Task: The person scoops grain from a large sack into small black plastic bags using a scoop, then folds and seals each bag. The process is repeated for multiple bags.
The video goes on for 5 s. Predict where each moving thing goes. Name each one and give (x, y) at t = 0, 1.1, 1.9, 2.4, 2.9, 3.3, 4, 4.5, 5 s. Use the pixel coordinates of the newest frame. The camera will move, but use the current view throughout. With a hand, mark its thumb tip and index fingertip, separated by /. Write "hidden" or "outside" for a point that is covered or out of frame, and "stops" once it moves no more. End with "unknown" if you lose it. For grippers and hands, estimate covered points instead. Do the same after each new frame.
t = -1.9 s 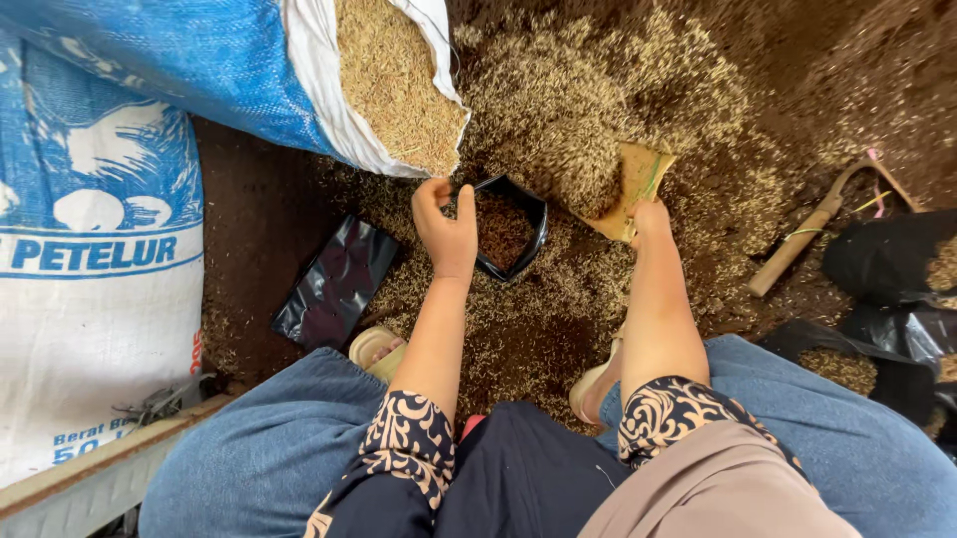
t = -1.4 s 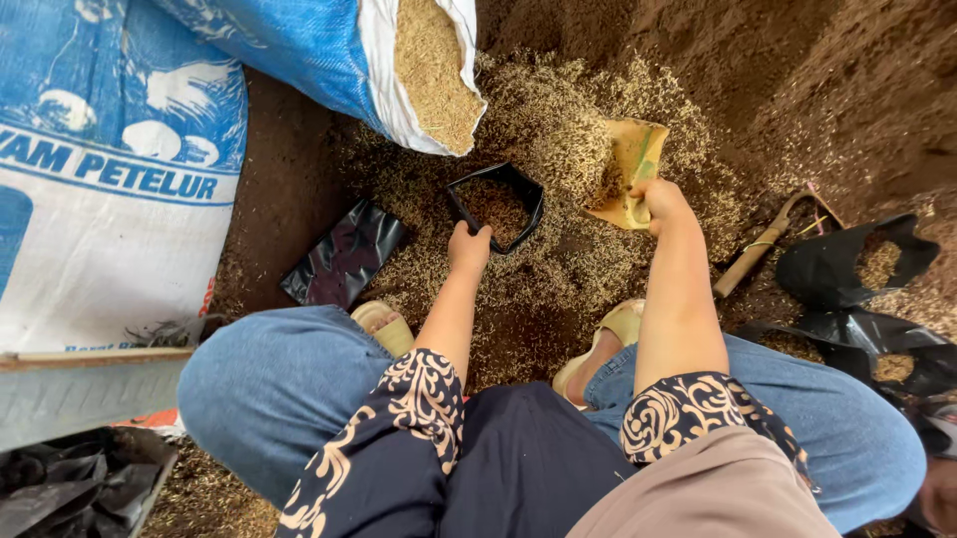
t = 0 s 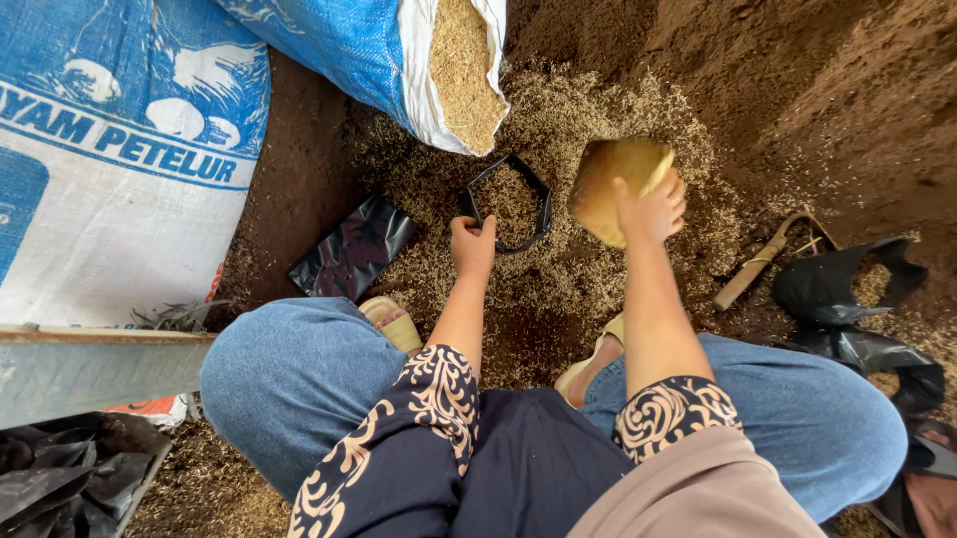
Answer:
black plastic bag: (508, 205) (522, 196) (515, 217) (523, 216) (511, 216) (513, 204) (521, 226) (516, 211) (517, 210)
left hand: (491, 217)/(475, 224) (483, 186)/(473, 185) (491, 208)/(483, 211) (489, 196)/(492, 190) (474, 226)/(466, 238) (476, 202)/(476, 218) (503, 251)/(490, 258) (485, 202)/(476, 213) (485, 209)/(468, 223)
right hand: (617, 179)/(671, 164) (565, 186)/(573, 182) (550, 221)/(559, 199) (543, 204)/(544, 192) (555, 211)/(557, 223) (553, 197)/(558, 205) (539, 200)/(552, 198) (565, 198)/(576, 184) (562, 203)/(578, 215)

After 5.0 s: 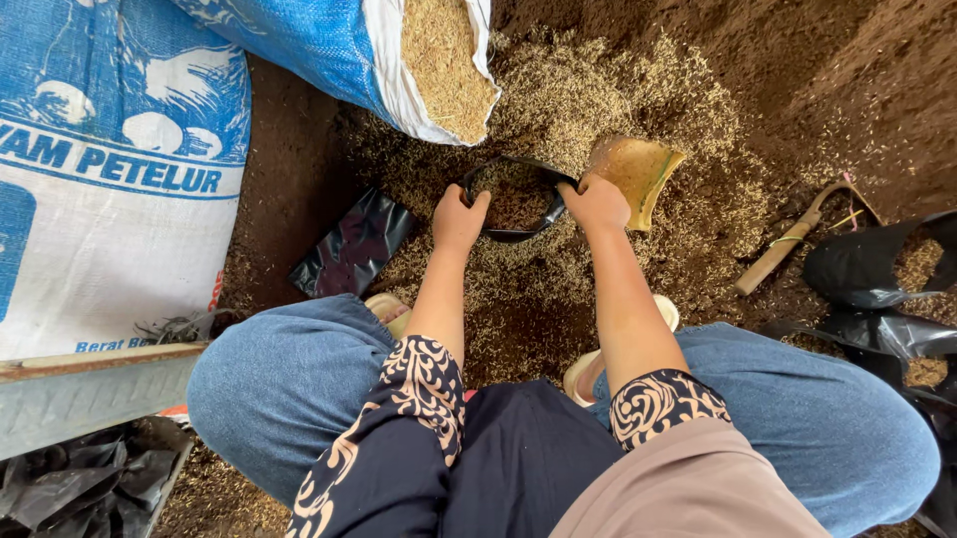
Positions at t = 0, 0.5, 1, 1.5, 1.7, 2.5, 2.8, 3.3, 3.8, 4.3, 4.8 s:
black plastic bag: (516, 199) (563, 194) outside hidden hidden hidden hidden hidden hidden hidden hidden
flat stack of black plastic bags: (351, 245) (351, 245) (351, 245) (351, 245) (351, 245) (351, 245) (364, 246) (343, 241) (456, 223) (493, 226) (502, 230)
left hand: (482, 199)/(466, 215) (516, 170)/(497, 187) (618, 163)/(614, 175) (557, 212)/(553, 218) (527, 236)/(520, 243) (395, 266)/(383, 241) (377, 259)/(369, 243) (365, 243)/(358, 237) (453, 219)/(453, 219) (492, 227)/(493, 226) (493, 227)/(492, 227)
right hand: (564, 188)/(581, 199) (616, 180)/(613, 196) outside (943, 285)/(935, 296) (909, 278)/(903, 291) (572, 169)/(583, 163) (494, 204)/(503, 195) (443, 227)/(449, 222) (461, 221)/(466, 219) (505, 223)/(503, 224) (514, 223)/(511, 227)

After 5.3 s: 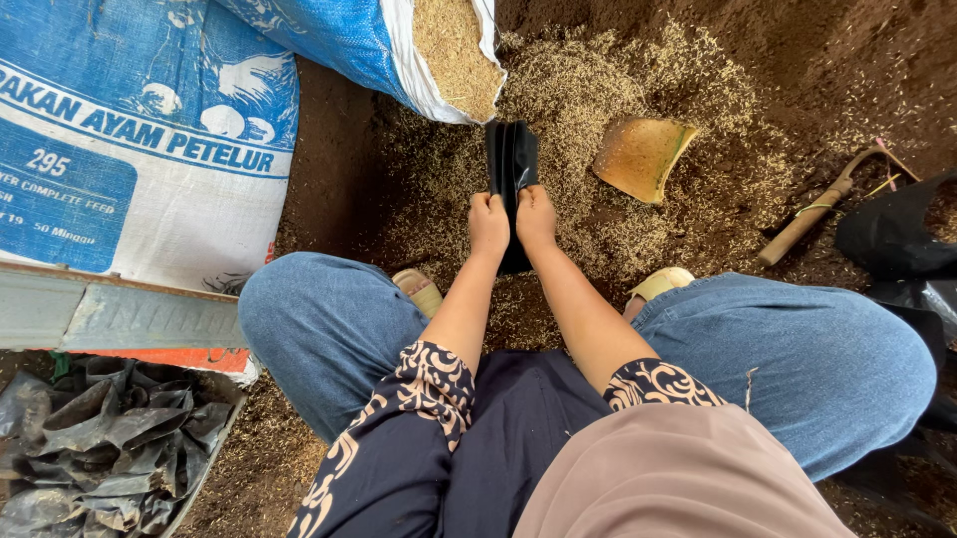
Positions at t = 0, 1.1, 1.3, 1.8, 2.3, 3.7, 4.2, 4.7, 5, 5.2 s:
flat stack of black plastic bags: (505, 194) (480, 192) (520, 218) (535, 218) (401, 187) (376, 210) stops
black plastic bag: (523, 161) (495, 200) (529, 190) (594, 184) (595, 145) (540, 169) (545, 176) (543, 183) (532, 194) (529, 174)
left hand: (495, 194)/(494, 198) (480, 196)/(483, 201) (510, 197)/(510, 205) (515, 203)/(521, 208) (387, 191)/(385, 190) (530, 155)/(538, 155) (502, 167)/(504, 167) (511, 190)/(497, 157) (515, 180)/(510, 174) (484, 179)/(484, 168)
right hand: (525, 189)/(524, 191) (514, 198)/(515, 203) (556, 179)/(560, 185) (650, 170)/(654, 175) (625, 117)/(630, 125) (540, 147)/(547, 152) (575, 170)/(582, 163) (576, 164)/(580, 155) (550, 178)/(567, 153) (580, 187)/(588, 168)

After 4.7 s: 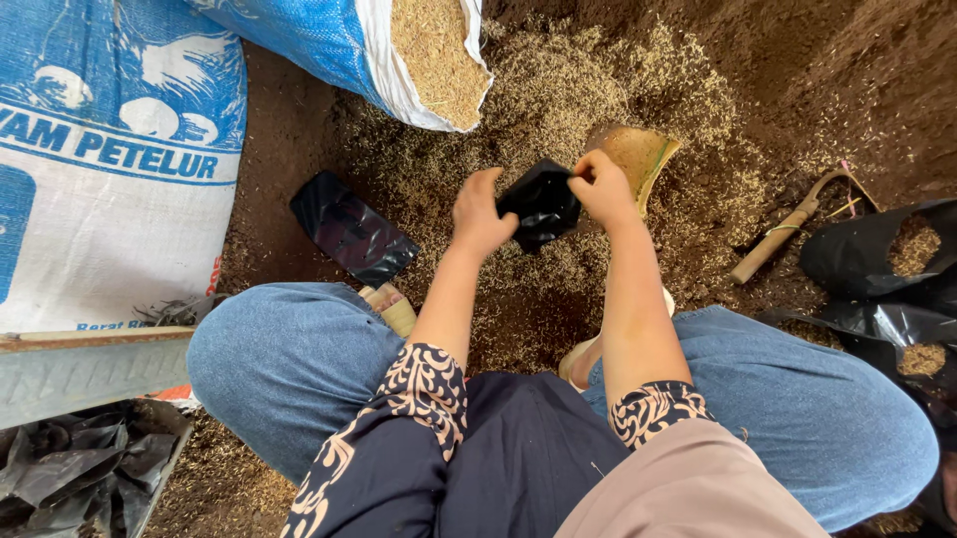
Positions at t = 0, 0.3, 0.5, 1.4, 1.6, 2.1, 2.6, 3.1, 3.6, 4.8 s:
black plastic bag: (540, 203) (527, 213) (523, 189) (521, 190) (520, 190) (538, 188) (521, 203) (548, 219) (539, 232) (500, 208)
left hand: (506, 211)/(491, 174) (509, 198)/(503, 190) (474, 193)/(474, 181) (542, 196)/(526, 184) (528, 199)/(510, 184) (537, 193)/(527, 191) (523, 204)/(515, 208) (524, 215)/(522, 214) (508, 194)/(503, 205) (456, 194)/(467, 188)
right hand: (575, 183)/(579, 173) (547, 197)/(565, 171) (576, 204)/(584, 184) (561, 168)/(559, 177) (548, 171)/(549, 186) (557, 180)/(559, 187) (542, 194)/(542, 189) (554, 185)/(560, 176) (554, 181)/(557, 179) (535, 221)/(528, 236)

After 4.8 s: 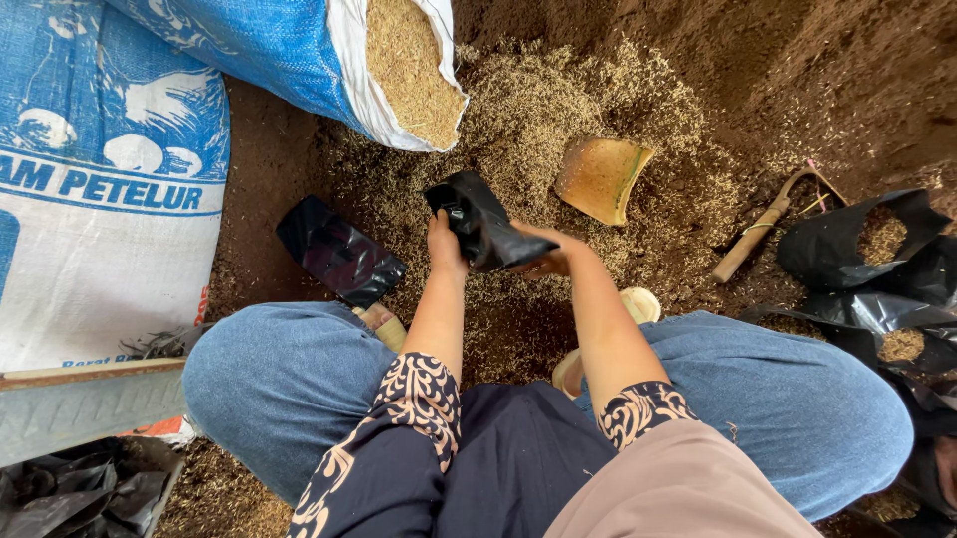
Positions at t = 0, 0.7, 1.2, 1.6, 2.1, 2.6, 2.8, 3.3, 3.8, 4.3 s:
black plastic bag: (484, 223) (501, 220) (500, 223) (514, 222) (522, 238) (515, 236) (553, 215) (562, 235) (492, 206) (515, 222)
left hand: (440, 212)/(451, 206) (499, 204)/(498, 204) (497, 213)/(495, 211) (483, 211)/(484, 208) (511, 226)/(502, 222) (488, 200)/(470, 198) (538, 263)/(524, 197) (541, 270)/(548, 212) (473, 213)/(468, 216) (477, 214)/(475, 206)
right hand: (519, 234)/(513, 248) (503, 221)/(505, 211) (516, 216)/(514, 210) (552, 215)/(553, 209) (536, 198)/(543, 192) (549, 198)/(552, 198) (587, 194)/(586, 202) (573, 209)/(579, 210) (504, 195)/(496, 190) (519, 248)/(536, 219)

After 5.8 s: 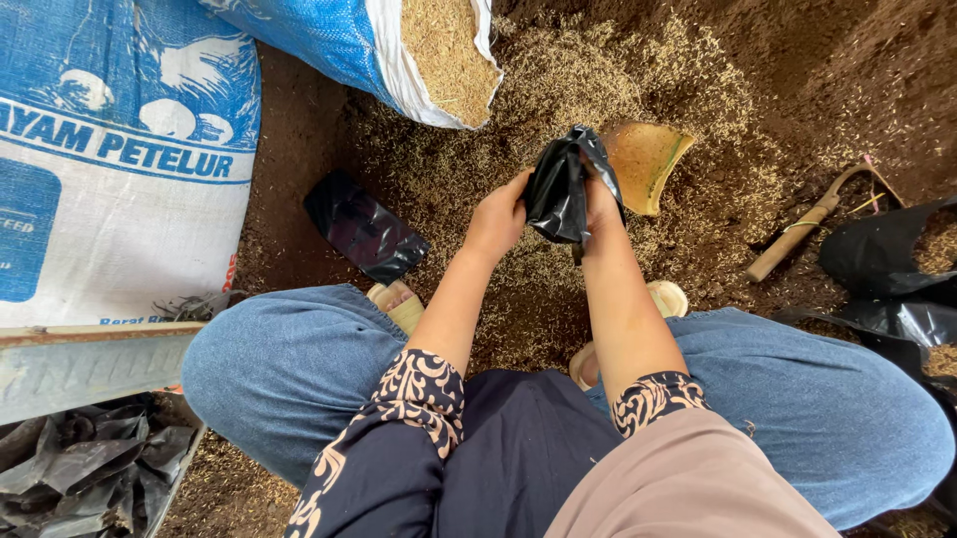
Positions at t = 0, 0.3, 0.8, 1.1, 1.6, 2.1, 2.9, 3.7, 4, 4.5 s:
yellow plastic scoop: (646, 164) (646, 164) (646, 164) (646, 164) (646, 164) (642, 143) (644, 159) (629, 162) (628, 158) (642, 155)
black plastic bag: (568, 188) (572, 179) (533, 209) (536, 199) (527, 189) (522, 173) (500, 175) (538, 186) stops
left hand: (521, 202)/(529, 168) (502, 224)/(506, 208) (485, 165)/(479, 171) (477, 189)/(474, 176) (507, 181)/(499, 169) (474, 159)/(474, 152) (462, 152)/(457, 158) (505, 169)/(496, 171) (515, 177)/(504, 177) (507, 168)/(497, 165)
right hand: (582, 145)/(552, 156) (595, 142)/(563, 144) (517, 177)/(495, 176) (534, 173)/(516, 167) (501, 195)/(506, 172) (658, 127)/(654, 116) (659, 191)/(687, 158) (619, 190)/(622, 188) (617, 188)/(618, 189) (638, 179)/(637, 179)

